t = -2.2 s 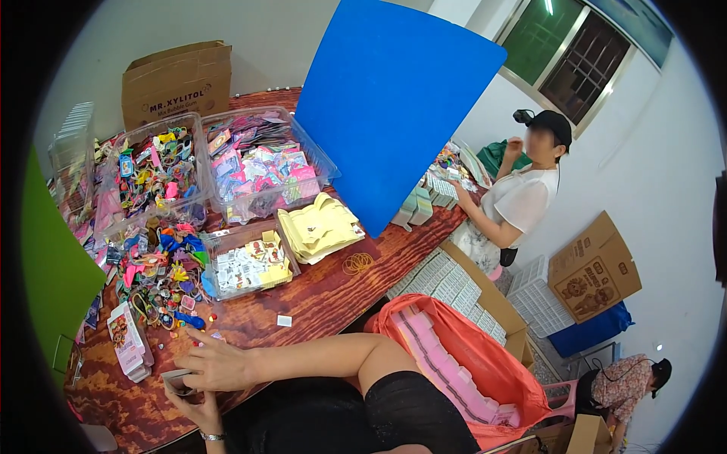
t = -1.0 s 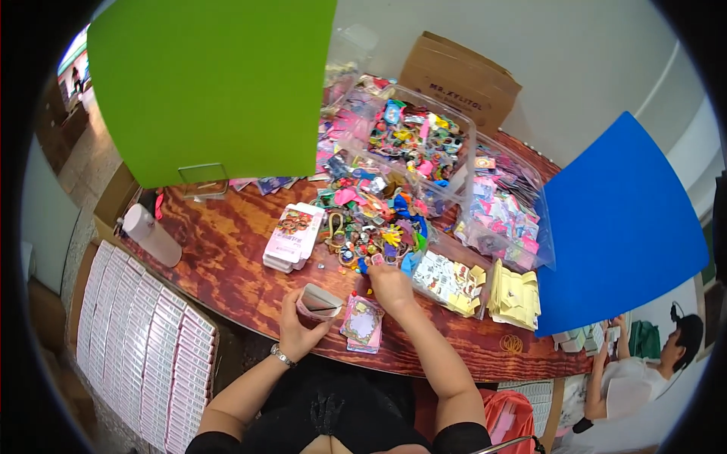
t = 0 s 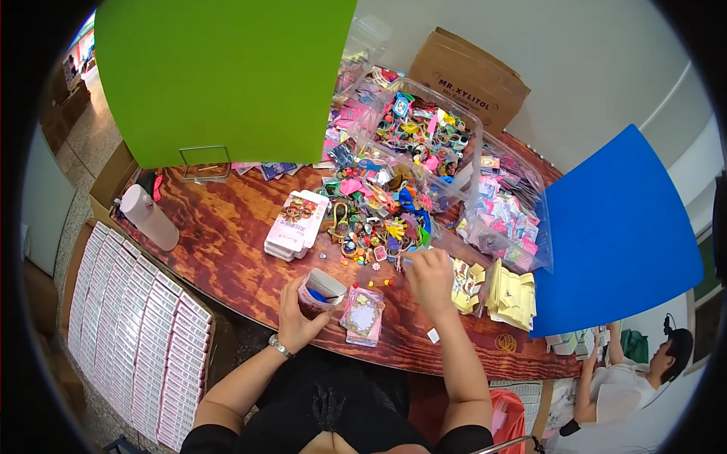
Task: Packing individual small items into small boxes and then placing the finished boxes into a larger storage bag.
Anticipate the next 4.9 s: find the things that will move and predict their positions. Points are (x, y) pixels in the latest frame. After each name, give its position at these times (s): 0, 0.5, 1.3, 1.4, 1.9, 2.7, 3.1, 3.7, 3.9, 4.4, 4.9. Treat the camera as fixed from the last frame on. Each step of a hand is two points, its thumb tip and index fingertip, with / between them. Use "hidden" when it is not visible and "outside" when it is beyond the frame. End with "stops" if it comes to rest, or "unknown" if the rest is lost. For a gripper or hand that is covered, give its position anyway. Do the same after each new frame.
small pink printed box: (320, 294) (342, 289) (388, 273) (391, 273) (391, 281) (351, 293) (350, 299) (348, 302) (347, 302) (338, 300) (329, 298)
small blue plastic toy: (318, 295) (325, 296) (348, 289) (352, 289) (359, 292) (352, 299) (347, 303) (347, 309) hidden hidden hidden
small white sticker: hidden hidden (439, 266) (434, 265) (423, 262) (359, 278) hidden hidden hidden hidden hidden
left hand: (328, 311)/(306, 277) (334, 310)/(318, 275) (357, 306)/(344, 269) (358, 305)/(347, 267) (366, 310)/(354, 270) (360, 310)/(342, 269) (359, 319)/(329, 275) (357, 322)/(344, 293) (356, 321)/(346, 291) (354, 318)/(334, 277) (350, 315)/(318, 270)
right hand: (403, 264)/(405, 257) (449, 268)/(452, 263) (437, 272)/(442, 269) (432, 270)/(438, 268) (419, 268)/(427, 255) (369, 293)/(363, 276) (370, 313)/(370, 299) (367, 306)/(368, 292) (364, 306)/(364, 294) (359, 303)/(354, 291) (357, 307)/(353, 291)

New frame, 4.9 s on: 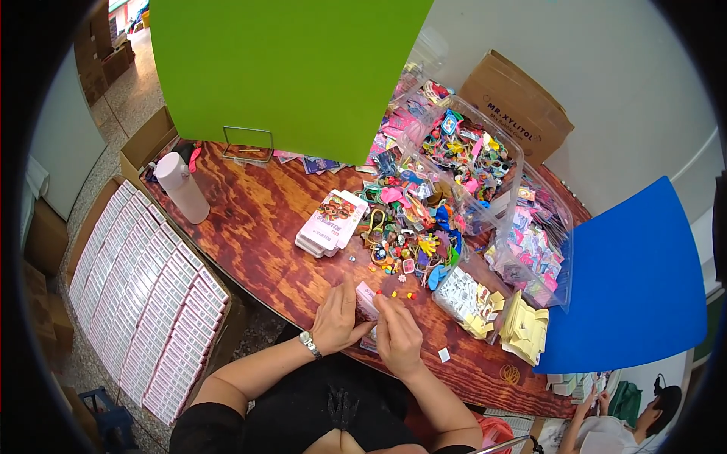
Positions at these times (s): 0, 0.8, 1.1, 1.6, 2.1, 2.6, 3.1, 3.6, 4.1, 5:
small pink printed box: (366, 303) (261, 249) (252, 256) stops
small pink printed box: (332, 219) (332, 220) (330, 220) (327, 254) (349, 275) (343, 282) (346, 281) (362, 273) (344, 283) (350, 289)
card with ornate border: (377, 328) (377, 328) (377, 328) (377, 328) (377, 328) (377, 328) (377, 328) (377, 328) (379, 322) (395, 306)
left hand: (369, 320)/(348, 271) (275, 269)/(250, 228) (288, 250)/(272, 222) (347, 279)/(313, 232) (348, 295)/(341, 262) (348, 300)/(338, 261) (351, 300)/(329, 250) (360, 306)/(341, 252) (362, 316)/(340, 265) (359, 316)/(340, 276)
right hand: (380, 314)/(381, 298) (328, 254)/(330, 232) (328, 255)/(329, 241) (334, 314)/(324, 306) (353, 295)/(355, 280) (359, 288)/(358, 277) (357, 293)/(356, 275) (387, 278)/(393, 258) (386, 309)/(396, 290) (414, 293)/(411, 286)

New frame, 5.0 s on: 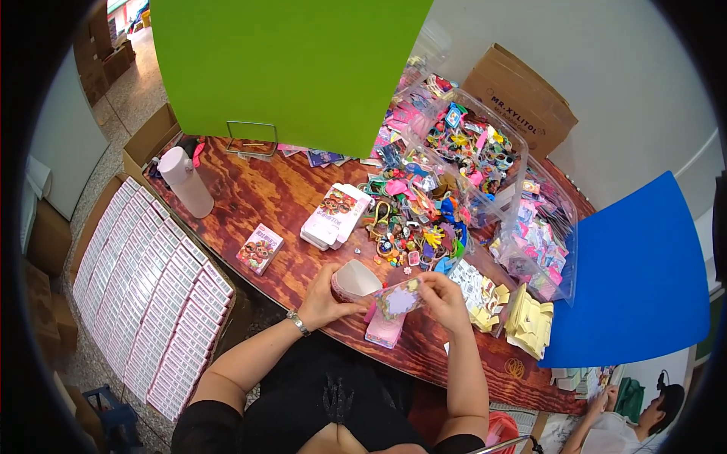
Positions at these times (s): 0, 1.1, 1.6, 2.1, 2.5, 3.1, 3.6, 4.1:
card with ornate border: (400, 299) (395, 313) (384, 280) (353, 288) (345, 284) hidden hidden hidden
small trinket toy: hidden hidden hidden hidden (384, 240) (398, 230) (358, 262) (362, 263)
left hand: (364, 310)/(344, 269) (352, 300)/(330, 264) (362, 304)/(339, 269) (353, 307)/(338, 270) (345, 305)/(328, 267) (355, 298)/(332, 261) (360, 297)/(340, 263) (369, 297)/(340, 260)
right hand: (419, 286)/(415, 279) (413, 302)/(412, 287) (421, 283)/(418, 274) (372, 292)/(369, 270) (385, 253)/(385, 239) (404, 235)/(404, 225) (368, 263)/(368, 253) (371, 268)/(367, 255)

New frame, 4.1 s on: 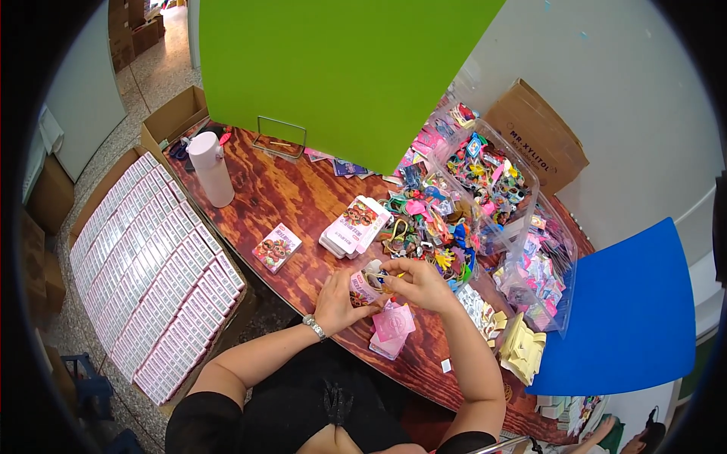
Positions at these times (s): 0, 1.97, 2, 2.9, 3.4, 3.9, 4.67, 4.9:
small pink printed box: (367, 285) (371, 293) (372, 293) (375, 296) (381, 301) (382, 304) (394, 303) (385, 305)
small white sticker: hidden (491, 303) (491, 304) (476, 308) (483, 309) (476, 309) (422, 298) hidden
left hand: (378, 309)/(355, 270) (376, 315)/(368, 274) (377, 315)/(368, 275) (380, 320)/(372, 280) (384, 323)/(378, 285) (382, 326)/(379, 284) (393, 321)/(388, 289) (388, 324)/(387, 285)
right hand: (386, 281)/(383, 269) (498, 303)/(497, 299) (498, 304)/(497, 300) (479, 312)/(478, 305) (485, 313)/(486, 302) (475, 310)/(479, 308) (428, 307)/(429, 298) (399, 312)/(399, 300)

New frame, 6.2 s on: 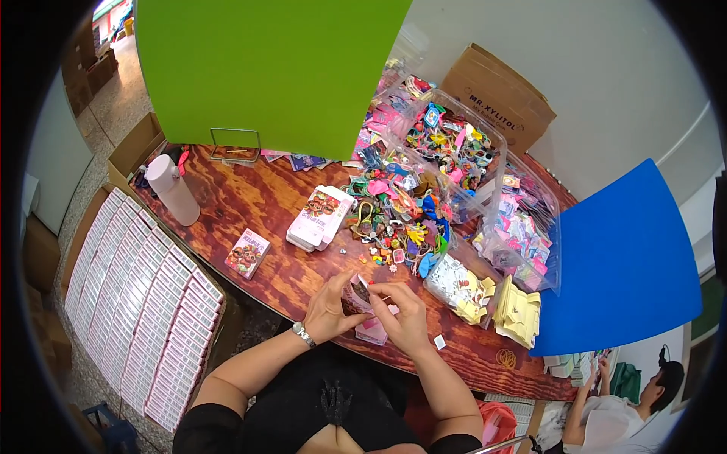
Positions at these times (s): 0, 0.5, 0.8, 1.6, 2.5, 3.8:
small pink printed box: (359, 296) (373, 297) (393, 305) (378, 285) (397, 282) (408, 286)
left hand: (368, 318)/(351, 271) (373, 316)/(365, 263) (386, 321)/(382, 270) (379, 299)/(380, 245) (398, 302)/(405, 247) (406, 307)/(418, 252)
right hand: (375, 299)/(373, 289) (389, 304)/(388, 290) (401, 317)/(409, 300) (485, 362)/(486, 358) (502, 363)/(505, 359) (514, 371)/(519, 368)

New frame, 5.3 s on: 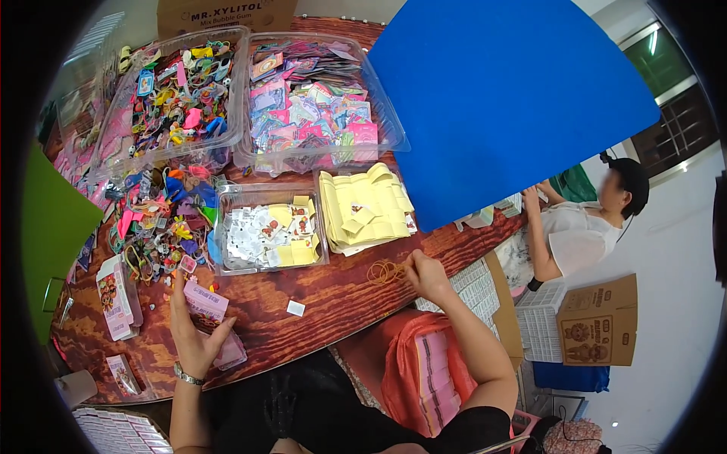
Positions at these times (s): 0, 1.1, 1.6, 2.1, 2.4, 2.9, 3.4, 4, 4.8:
small pink printed box: (123, 375) (123, 375) (123, 375) (123, 375) (120, 373) (114, 371) (94, 379) (88, 388) (89, 404)
small pink printed box: (204, 306) (184, 343) (188, 391) (154, 396) (127, 364) (124, 379) (99, 379) (93, 387) (94, 402)
small pink printed box: (116, 297) (116, 297) (116, 297) (116, 297) (116, 297) (116, 297) (116, 297) (119, 298) (130, 342)
yellow rubber band: (400, 270) (393, 267) (397, 357) hidden hidden hidden hidden hidden hidden
left hand: (228, 323)/(178, 273) (209, 346)/(150, 309) (218, 378)/(155, 363) (156, 393)/(131, 378) (127, 361)/(119, 355) (140, 378)/(102, 364) (114, 380)/(93, 378) (103, 388)/(87, 392) (154, 353)/(121, 336)
right hand: (407, 265)/(411, 261) (396, 257)/(399, 255) (263, 357)/(243, 346) (158, 375)/(138, 365) (131, 353)/(117, 336) (138, 373)/(107, 350) (141, 378)/(111, 361) (146, 317)/(127, 306) (186, 378)/(172, 379)

